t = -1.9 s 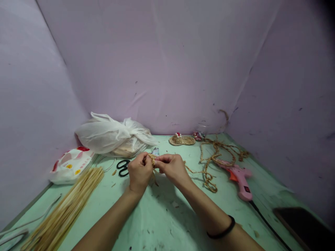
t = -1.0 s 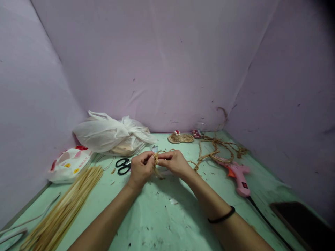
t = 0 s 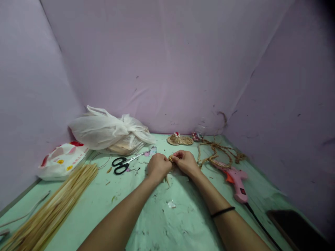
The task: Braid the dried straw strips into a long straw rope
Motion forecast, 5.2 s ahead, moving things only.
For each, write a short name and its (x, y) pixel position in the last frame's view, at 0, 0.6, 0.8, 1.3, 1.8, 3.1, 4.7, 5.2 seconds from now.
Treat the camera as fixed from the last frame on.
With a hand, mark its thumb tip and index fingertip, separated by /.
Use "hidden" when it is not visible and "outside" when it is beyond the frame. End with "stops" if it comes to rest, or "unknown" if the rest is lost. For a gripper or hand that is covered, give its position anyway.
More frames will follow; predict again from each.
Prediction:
left hand: (167, 162)/(168, 165) (173, 165)/(174, 168) (169, 158)/(169, 161) (171, 156)/(169, 160) (169, 158)/(168, 162) (168, 160)/(169, 163) (173, 159)/(168, 158) (168, 162)/(167, 164)
right hand: (172, 157)/(172, 159) (180, 159)/(180, 161) (175, 153)/(174, 155) (174, 153)/(173, 155) (177, 163)/(176, 155) (181, 187)/(183, 191) (172, 158)/(172, 159) (171, 159)/(175, 161)

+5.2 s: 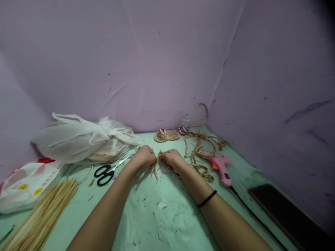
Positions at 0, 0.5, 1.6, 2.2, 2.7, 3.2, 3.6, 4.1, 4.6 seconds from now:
braided straw rope: (159, 155) (162, 152) (160, 156) (158, 156) (159, 156) (173, 174) (161, 156) stops
left hand: (155, 162)/(155, 164) (167, 168)/(165, 164) (159, 159)/(157, 158) (159, 158)/(155, 159) (155, 162)/(154, 162) (166, 166)/(166, 165) (161, 159)/(161, 160) (162, 162)/(159, 158) unknown

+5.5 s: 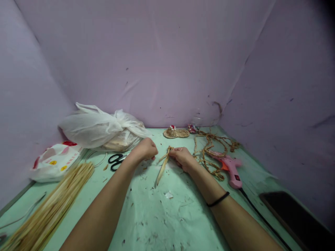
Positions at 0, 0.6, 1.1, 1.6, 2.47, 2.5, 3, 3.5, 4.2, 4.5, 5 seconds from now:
dried straw strip: hidden hidden (82, 190) (102, 194) (109, 216) (109, 216) (103, 231) (126, 199) (145, 173) (147, 173) (149, 176)
few dried straw strips: hidden hidden (74, 193) (88, 198) (115, 197) (115, 197) (116, 201) hidden hidden hidden hidden

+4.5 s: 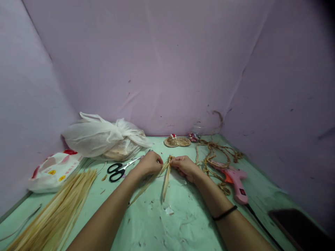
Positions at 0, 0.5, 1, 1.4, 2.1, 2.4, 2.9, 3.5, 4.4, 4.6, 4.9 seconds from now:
dried straw strip: (147, 185) (149, 188) (148, 192) (154, 194) (173, 204) (180, 204) (189, 186) (188, 184) (190, 189) stops
left hand: (161, 167)/(163, 167) (163, 168)/(166, 168) (167, 168)/(166, 168) (168, 166)/(167, 169) (169, 166)/(171, 167) (170, 169)/(168, 169) stops

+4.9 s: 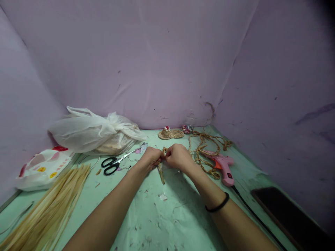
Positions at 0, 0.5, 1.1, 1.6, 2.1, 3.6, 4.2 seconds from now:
dried straw strip: (183, 175) (183, 176) (183, 176) hidden hidden hidden (147, 190)
left hand: (163, 158)/(161, 157) (162, 158)/(157, 156) (161, 159)/(159, 158) (161, 162)/(160, 162) (173, 167)/(173, 163) unknown

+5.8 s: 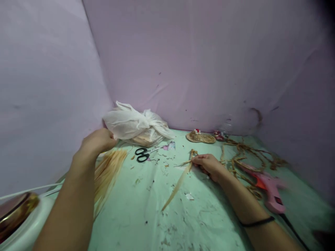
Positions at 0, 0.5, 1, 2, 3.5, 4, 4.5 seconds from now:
dried straw strip: hidden hidden (116, 174) (170, 171) (192, 169) (189, 193) (213, 197)

